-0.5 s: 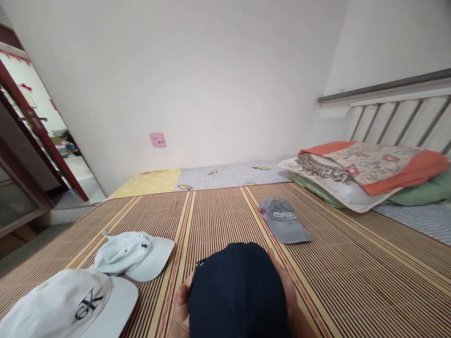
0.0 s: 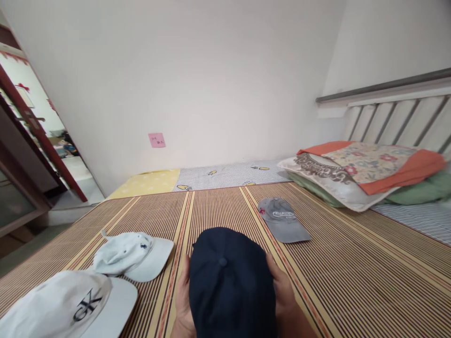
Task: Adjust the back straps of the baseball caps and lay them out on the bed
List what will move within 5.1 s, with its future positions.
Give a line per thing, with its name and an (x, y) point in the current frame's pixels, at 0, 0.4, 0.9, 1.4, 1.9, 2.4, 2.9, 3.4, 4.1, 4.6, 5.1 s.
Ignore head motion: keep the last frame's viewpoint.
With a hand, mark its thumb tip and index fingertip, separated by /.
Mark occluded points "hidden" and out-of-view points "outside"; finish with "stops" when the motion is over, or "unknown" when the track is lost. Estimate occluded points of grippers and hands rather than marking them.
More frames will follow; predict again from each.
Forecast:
navy baseball cap: (231, 284) (234, 282) (232, 282) (227, 283) (240, 283) (243, 281) (238, 280) (235, 281) (230, 279) (228, 280) (239, 276)
left hand: (191, 256)/(216, 256) (194, 259)/(219, 255) (189, 257)/(214, 251) (191, 255)/(216, 250) (187, 259)/(214, 254) (200, 250)/(219, 244) (199, 252)/(213, 247) (194, 257)/(217, 257) (192, 256)/(208, 253) (190, 251)/(205, 248) (198, 248)/(216, 246)
right hand: (261, 253)/(241, 268) (269, 245)/(242, 256) (265, 241)/(240, 250) (269, 248)/(236, 252) (263, 242)/(241, 244) unknown

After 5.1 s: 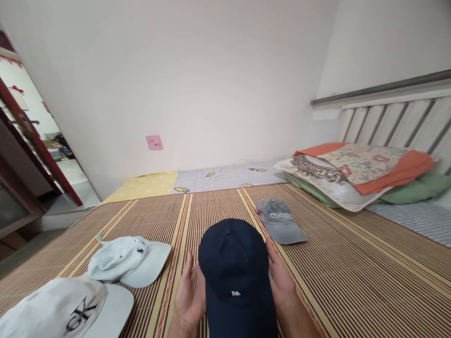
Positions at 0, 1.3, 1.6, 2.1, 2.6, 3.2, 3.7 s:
navy baseball cap: (237, 279) (224, 247) (226, 242) (231, 224) (238, 216) (243, 221) (242, 224)
left hand: (196, 251)/(214, 249) (213, 273)/(215, 252) (219, 273)/(216, 257) (231, 256)/(223, 242) (240, 235)/(234, 224) (242, 243)/(236, 235) (237, 245)/(235, 241)
right hand: (261, 236)/(243, 232) (251, 271)/(239, 251) (251, 257)/(241, 243) (261, 238)/(256, 234) (279, 235)/(275, 234) (276, 235)/(271, 235) (274, 235)/(271, 236)

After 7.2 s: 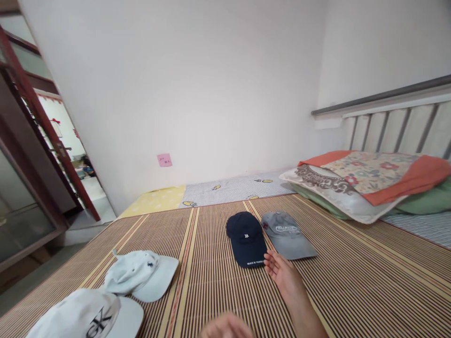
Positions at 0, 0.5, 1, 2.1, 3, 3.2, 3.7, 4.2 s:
pale blue baseball cap: (141, 274) (141, 274) (147, 264) (246, 280) (219, 283) (221, 315) stops
right hand: (268, 252)/(269, 251) (270, 251)/(270, 251) (271, 250)/(271, 250) (268, 265)/(256, 251) (236, 282)/(233, 281) (234, 294)/(235, 301) (237, 300)/(230, 298) (240, 298)/(230, 293)

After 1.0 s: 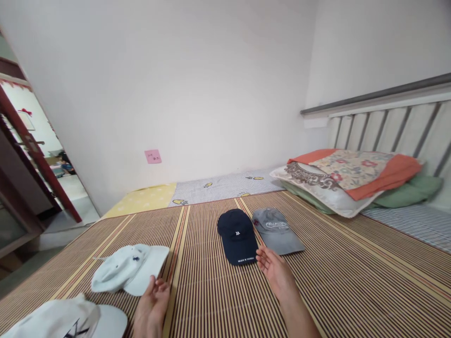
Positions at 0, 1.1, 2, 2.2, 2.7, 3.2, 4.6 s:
pale blue baseball cap: (131, 269) (236, 282) (203, 291) (206, 324) (209, 326) (206, 326) (206, 318)
left hand: (159, 276)/(153, 277) outside/(235, 318) (195, 317)/(198, 290) (198, 324)/(198, 313) (198, 329)/(209, 311) (199, 307)/(199, 317) (192, 305)/(191, 308)
right hand: (261, 247)/(261, 248) (258, 264)/(246, 250) (226, 284)/(223, 283) (224, 296)/(225, 303) (227, 300)/(220, 298) (230, 298)/(220, 294) (217, 293)/(214, 287)

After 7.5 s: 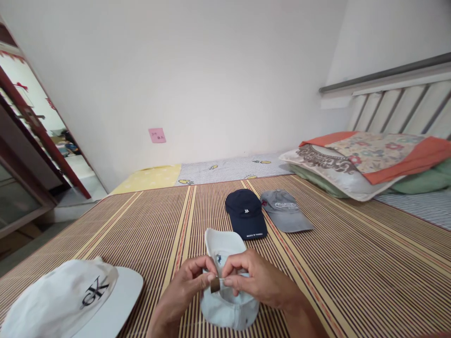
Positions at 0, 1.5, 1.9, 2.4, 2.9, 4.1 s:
left hand: (217, 274)/(212, 282) (215, 274)/(212, 280) (217, 279)/(213, 285) (219, 276)/(215, 286) (219, 276)/(215, 284) (220, 292)/(220, 277)
right hand: (225, 284)/(222, 287) (234, 273)/(229, 276) (230, 283)/(227, 288) (227, 287)/(230, 281) (231, 267)/(228, 270) (223, 283)/(224, 276)

